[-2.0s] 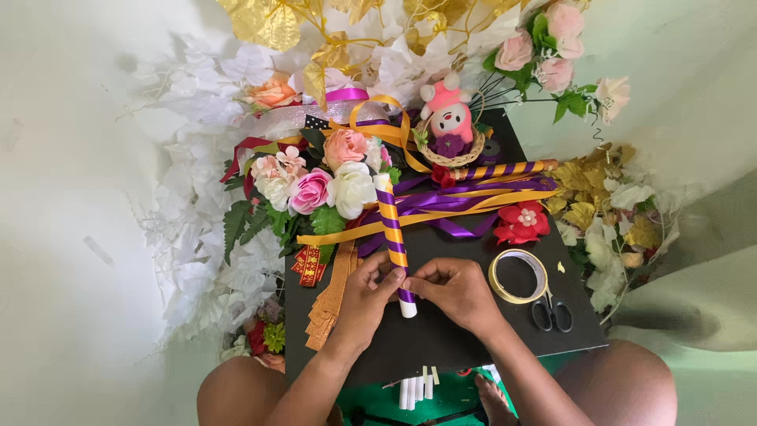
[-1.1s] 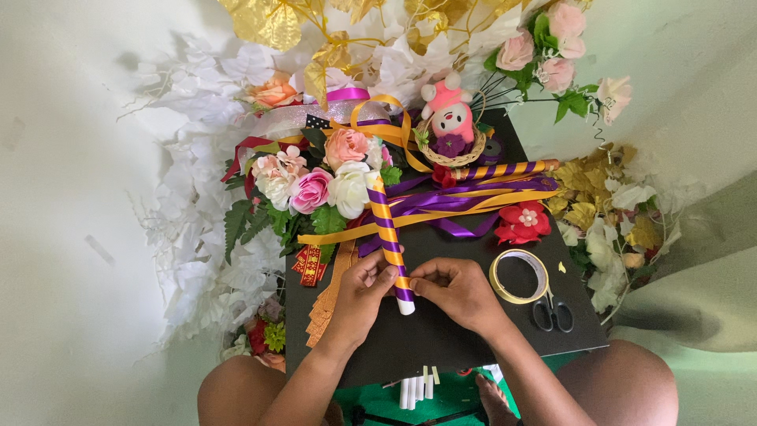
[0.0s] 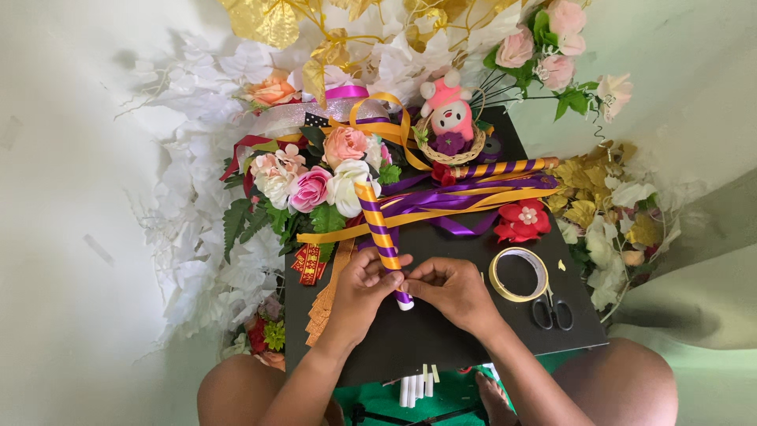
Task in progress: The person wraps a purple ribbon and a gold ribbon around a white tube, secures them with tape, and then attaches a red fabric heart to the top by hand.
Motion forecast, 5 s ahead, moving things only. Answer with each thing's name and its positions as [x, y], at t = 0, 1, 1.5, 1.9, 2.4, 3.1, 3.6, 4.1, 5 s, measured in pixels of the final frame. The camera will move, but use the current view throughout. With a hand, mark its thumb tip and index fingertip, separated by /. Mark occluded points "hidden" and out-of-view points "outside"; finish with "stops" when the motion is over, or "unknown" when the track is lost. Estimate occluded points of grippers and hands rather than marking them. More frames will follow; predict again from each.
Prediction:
purple and gold ribbon-wrapped white tube: [383, 243] [383, 239] [376, 240] [376, 240] [374, 242] [371, 240] [370, 237] [363, 236] [374, 243]
left hand: [405, 274]/[399, 248] [395, 270]/[391, 240] [400, 272]/[389, 235] [400, 273]/[392, 233] [397, 276]/[391, 233] [401, 287]/[387, 227] [401, 291]/[387, 225] [404, 286]/[385, 227] [410, 289]/[395, 235]
right hand: [402, 285]/[407, 283] [402, 285]/[408, 277] [400, 288]/[410, 278] [406, 287]/[410, 275] [409, 290]/[419, 270] [408, 291]/[405, 287] [408, 286]/[407, 282] [423, 273]/[416, 274] [436, 374]/[437, 373]

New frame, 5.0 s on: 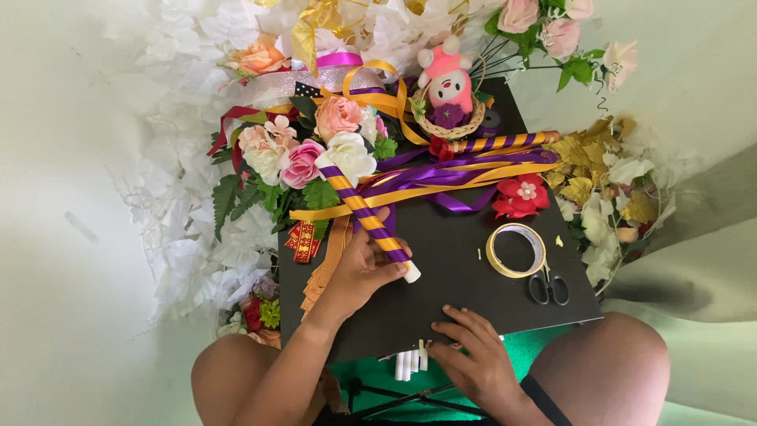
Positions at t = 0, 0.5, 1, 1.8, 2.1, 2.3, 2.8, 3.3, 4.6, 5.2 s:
purple and gold ribbon-wrapped white tube: [368, 220] [370, 217] [377, 219] [386, 225] [387, 225] [387, 225] [386, 224] [387, 225] [378, 224] [374, 225]
small tape strip: [429, 347] [448, 236] [430, 243] [416, 275] [417, 276] [416, 276] hidden hidden hidden hidden
left hand: [405, 266]/[390, 212] [407, 271]/[390, 214] [409, 271]/[397, 219] [412, 281]/[400, 221] [414, 282]/[401, 219] [414, 281]/[402, 220] [414, 281]/[400, 217] [416, 283]/[402, 220] [407, 281]/[398, 211] [407, 283]/[397, 212]
right hand: [431, 350]/[432, 349] [454, 250]/[453, 241] [429, 252]/[439, 227] [423, 278]/[417, 247] [423, 283]/[417, 247] [422, 285]/[416, 245] [421, 279]/[417, 245] [423, 279]/[419, 246] [421, 272]/[426, 257] [422, 273]/[426, 252]

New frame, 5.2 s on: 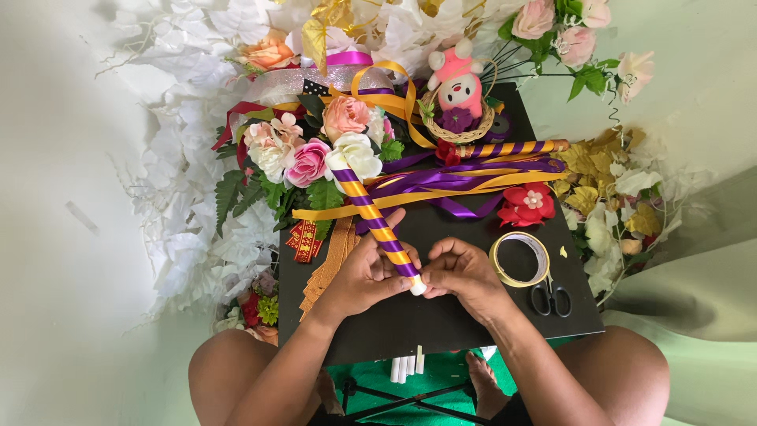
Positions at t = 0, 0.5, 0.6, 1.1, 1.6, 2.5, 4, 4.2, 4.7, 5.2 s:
purple and gold ribbon-wrapped white tube: [377, 227] [374, 224] [376, 224] [379, 217] [387, 224] [415, 273] [413, 264] stops
yellow tape roll: [519, 259] [519, 259] [519, 259] [519, 259] [519, 259] [517, 257] [443, 267] [434, 273] [428, 277] [427, 275]
left hand: [409, 287]/[401, 215] [406, 279]/[394, 209] [409, 282]/[397, 212] [405, 262]/[398, 213] [395, 248]/[400, 228] [425, 271]/[423, 253] [460, 298]/[443, 235] [453, 304]/[438, 238] [452, 314]/[437, 242] [455, 312]/[441, 243]
right hand: [424, 277]/[429, 256] [423, 271]/[424, 250] [423, 271]/[425, 250] [420, 278]/[421, 272] [422, 294]/[423, 282] [551, 242]/[547, 246] [463, 295]/[458, 283] [463, 290]/[463, 274] [462, 282]/[460, 281] [466, 276]/[467, 270]

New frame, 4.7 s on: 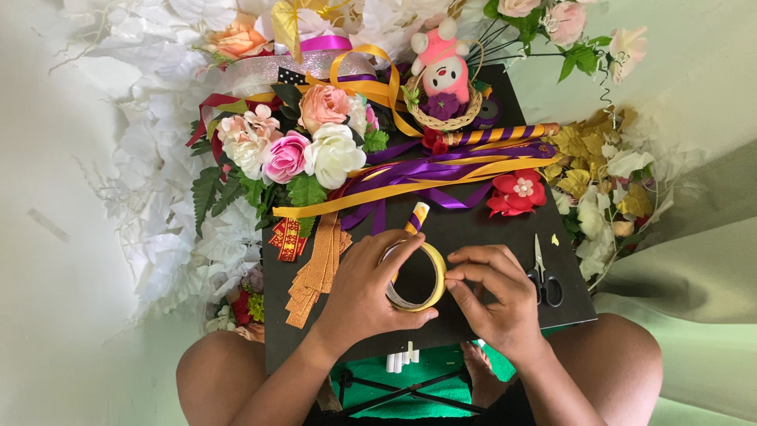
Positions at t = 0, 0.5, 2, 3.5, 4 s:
right hand: [448, 278]/[447, 277] [452, 272]/[454, 265] [439, 263]/[433, 256] [434, 265]/[433, 260] [438, 263]/[432, 265]

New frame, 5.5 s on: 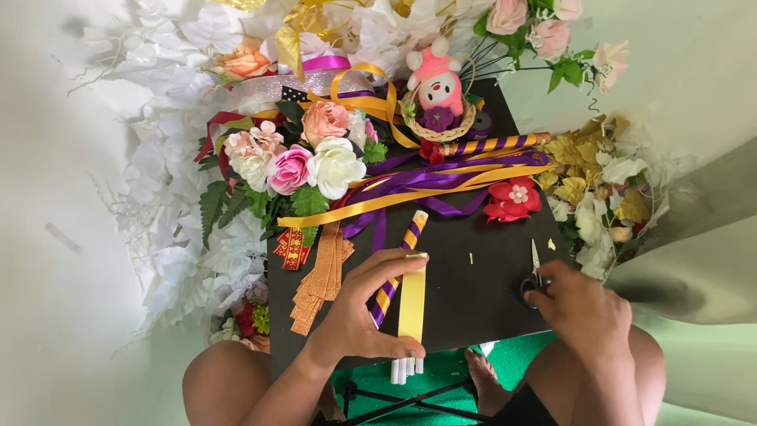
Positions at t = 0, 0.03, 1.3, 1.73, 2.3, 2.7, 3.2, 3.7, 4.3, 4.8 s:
yellow tape roll: [409, 305] [409, 306] [406, 327] [408, 331] [405, 328] [420, 298] [517, 266] [523, 269] stops
black-handled scissors: [537, 277] [538, 277] [470, 319] [466, 321] [466, 318] [467, 281] [494, 265] [455, 290] [466, 270] [429, 306]
pale yellow tape piece: hidden hidden hidden hidden [430, 289] [428, 248] [394, 259] [423, 282] [424, 278] [404, 260]
left hand: [422, 357]/[426, 264] [422, 356]/[426, 264] [415, 379]/[440, 289] [416, 382]/[442, 295] [414, 376]/[441, 283] [444, 350]/[430, 254] [397, 268]/[393, 243] [420, 291]/[426, 274] [427, 285]/[425, 272] [401, 263]/[401, 260]
right hand: [529, 296]/[542, 278] [528, 297]/[540, 280] [464, 350]/[443, 319] [458, 345]/[439, 321] [469, 347]/[443, 318] [429, 299]/[446, 279] [511, 287]/[499, 253] [427, 290]/[440, 270] [432, 279]/[448, 260] [400, 321]/[410, 304]

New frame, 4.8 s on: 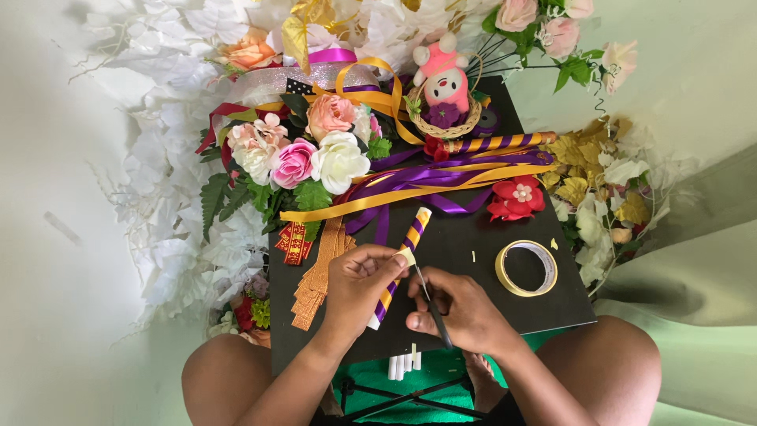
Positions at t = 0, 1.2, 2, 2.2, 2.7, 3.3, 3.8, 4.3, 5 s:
black-handled scissors: [432, 304] [427, 301] [433, 299] [435, 308] [467, 269] [437, 313] [413, 330] [474, 262] [447, 287]
pale yellow tape piece: [407, 257] [409, 258] [390, 232] [408, 245] [396, 239] [389, 238] [394, 245] [422, 273] [406, 256]
small tape strip: hidden hidden [414, 266] [409, 283] [409, 266] [431, 336] [429, 341] stops
left hand: [405, 260]/[404, 257] [406, 261]/[406, 259] [390, 257]/[389, 233] [402, 279]/[408, 247] [405, 267]/[397, 233] [390, 255]/[389, 238] [393, 255]/[393, 245] [422, 274]/[424, 266] [406, 265]/[404, 248]
right hand: [403, 318]/[412, 302] [398, 314]/[410, 302] [407, 322]/[416, 291] [414, 335]/[421, 303] [422, 286]/[441, 252] [443, 327]/[426, 321] [435, 335]/[417, 327] [429, 279]/[446, 250] [419, 297]/[417, 279]

